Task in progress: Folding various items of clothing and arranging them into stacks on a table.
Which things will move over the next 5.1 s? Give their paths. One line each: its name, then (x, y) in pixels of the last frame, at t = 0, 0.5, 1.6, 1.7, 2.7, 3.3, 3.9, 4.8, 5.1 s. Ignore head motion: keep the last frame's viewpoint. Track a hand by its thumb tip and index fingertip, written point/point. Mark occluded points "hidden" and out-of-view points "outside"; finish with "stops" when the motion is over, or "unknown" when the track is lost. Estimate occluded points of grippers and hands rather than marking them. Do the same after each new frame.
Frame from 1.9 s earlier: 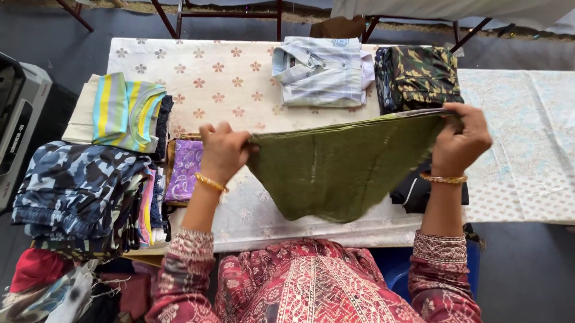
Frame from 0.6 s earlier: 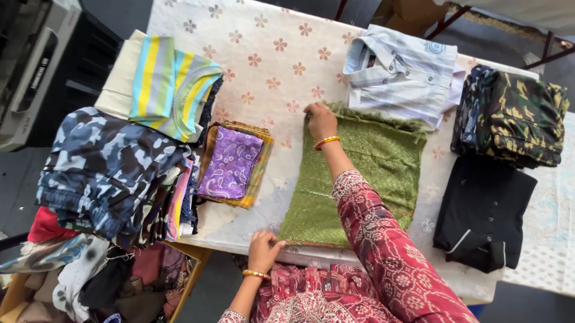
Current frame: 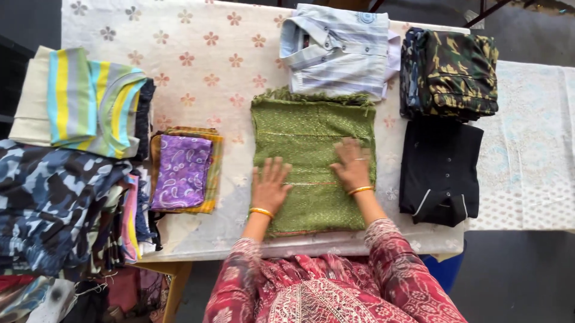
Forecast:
green fringed scarf: (313, 164) (312, 159) (317, 153) (316, 158) (320, 179) (317, 162) (318, 156) (320, 165) (321, 159)
left hand: (289, 185)/(286, 164) (283, 145)/(271, 125) (307, 160)/(304, 139) (306, 192)/(302, 171) (253, 249)/(263, 243) (262, 152)/(256, 149) (284, 141)/(296, 128) (266, 167)/(258, 161) (276, 143)/(272, 134)
right hand: (333, 164)/(340, 144) (339, 138)/(346, 118) (323, 167)/(325, 146) (319, 198)/(319, 176) (378, 240)/(371, 236) (375, 144)/(376, 140) (362, 140)/(364, 127) (375, 158)/(378, 150) (358, 142)/(363, 130)

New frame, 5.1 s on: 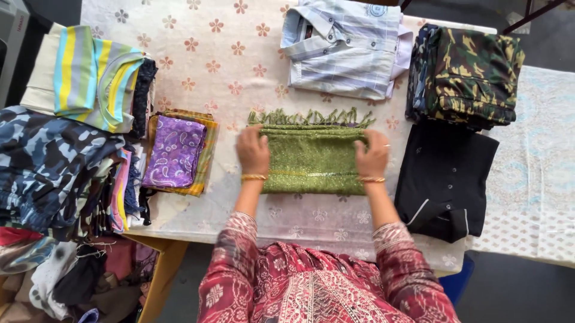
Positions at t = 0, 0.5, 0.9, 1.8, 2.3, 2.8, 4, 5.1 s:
green fringed scarf: (312, 157) (314, 155) (312, 160) (314, 161) (312, 153) (292, 159) (277, 158) (284, 163)
left hand: (269, 137)/(265, 128) (289, 141)/(281, 119) (289, 153)/(281, 131) (298, 178)/(290, 156) (294, 173)/(283, 152) (263, 161)/(275, 152) (301, 172)/(303, 152) (280, 167)/(268, 144)
right hand: (351, 143)/(357, 132) (349, 145)/(366, 124) (351, 147)/(364, 129) (332, 176)/(342, 155) (357, 171)/(383, 152) (293, 181)/(299, 158) (315, 147)/(316, 135) (290, 163)/(296, 141)

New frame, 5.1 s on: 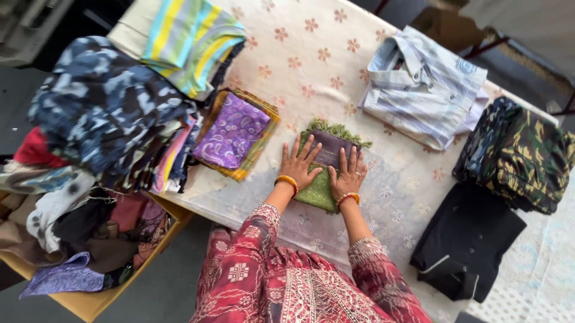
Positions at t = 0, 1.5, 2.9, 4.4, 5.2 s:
green fringed scarf: (325, 167) (263, 168) (242, 140) (230, 150) (230, 150)
left hand: (320, 169)/(319, 143) (259, 186)/(251, 176) (253, 153)/(239, 129) (85, 195)/(68, 187) (159, 219)/(158, 216)
right hand: (330, 169)/(344, 150) (301, 131)/(294, 128) (252, 139)/(245, 117) (349, 244)/(364, 229) (344, 245)/(358, 231)

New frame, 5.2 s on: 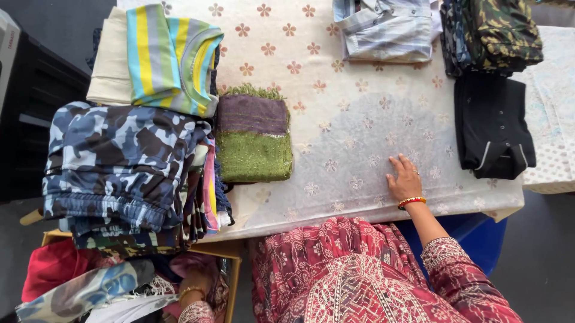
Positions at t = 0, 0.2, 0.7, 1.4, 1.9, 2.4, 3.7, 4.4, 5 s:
brown camouflage pants: hidden hidden hidden hidden (104, 284) (284, 232) (466, 115) (417, 145) (419, 133)
left hand: (205, 269)/(201, 268) (198, 253)/(189, 252) (221, 252)/(210, 245) (194, 246)/(191, 261) (84, 299)/(88, 312) (401, 215)/(390, 211) (441, 135)/(477, 100) (373, 196)/(367, 188) (342, 140)/(327, 131)
right hand: (388, 176)/(392, 158) (388, 174)/(392, 157) (388, 172)/(391, 156) (385, 179)/(388, 161) (384, 176)/(384, 166) (359, 211)/(344, 178) outside (408, 141)/(426, 121) (357, 168)/(351, 144)

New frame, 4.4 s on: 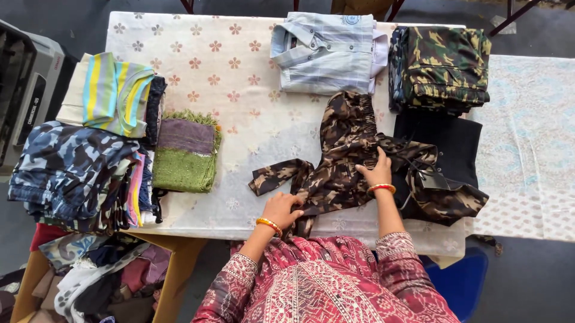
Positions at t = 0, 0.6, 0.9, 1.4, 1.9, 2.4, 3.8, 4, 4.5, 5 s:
brown camouflage pants: (359, 170) (352, 160) (338, 159) (333, 151) (329, 155) (327, 150) (295, 152) (289, 149) (285, 148) (272, 136)
left hand: (301, 216)/(299, 208) (280, 160)/(276, 151) (286, 174)/(265, 147) (273, 170)/(273, 148) (283, 152)/(274, 152) (270, 159)/(268, 149) (243, 138)/(229, 106) (234, 134)/(214, 101) (249, 145)/(230, 104) (181, 145)/(157, 98)
right hand: (358, 166)/(379, 146) (277, 188)/(275, 165) (322, 149)/(309, 130) (287, 122)/(290, 116) (279, 127)/(282, 119) (291, 110)/(297, 104) (271, 191)/(285, 161) (287, 179)/(294, 166) (265, 185)/(270, 173) (390, 131)/(401, 134)

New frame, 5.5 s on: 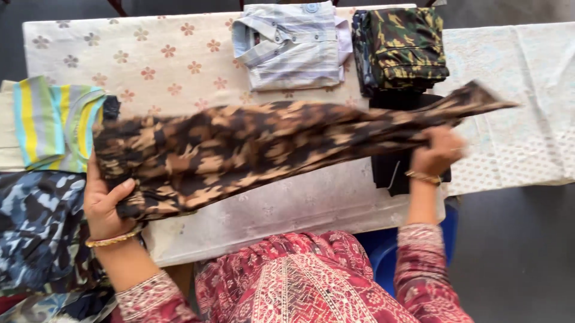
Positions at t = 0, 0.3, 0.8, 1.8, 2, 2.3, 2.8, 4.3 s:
brown camouflage pants: (274, 144) (265, 149) (261, 148) (253, 155) (253, 153) (251, 153) (254, 154) (265, 156)
left hand: (129, 184)/(98, 140) (147, 191)/(120, 171) (148, 193)/(115, 177) (121, 198)/(76, 185) (122, 196)/(75, 185) (125, 198)/(77, 187) (116, 203)/(71, 190) (127, 199)/(99, 197)
right hand: (427, 138)/(427, 132) (387, 156)/(386, 151) (419, 133)/(429, 121) (411, 132)/(422, 119) (412, 101)/(421, 89) (399, 114)/(408, 102) (423, 112)/(431, 109) (430, 137)/(439, 133)

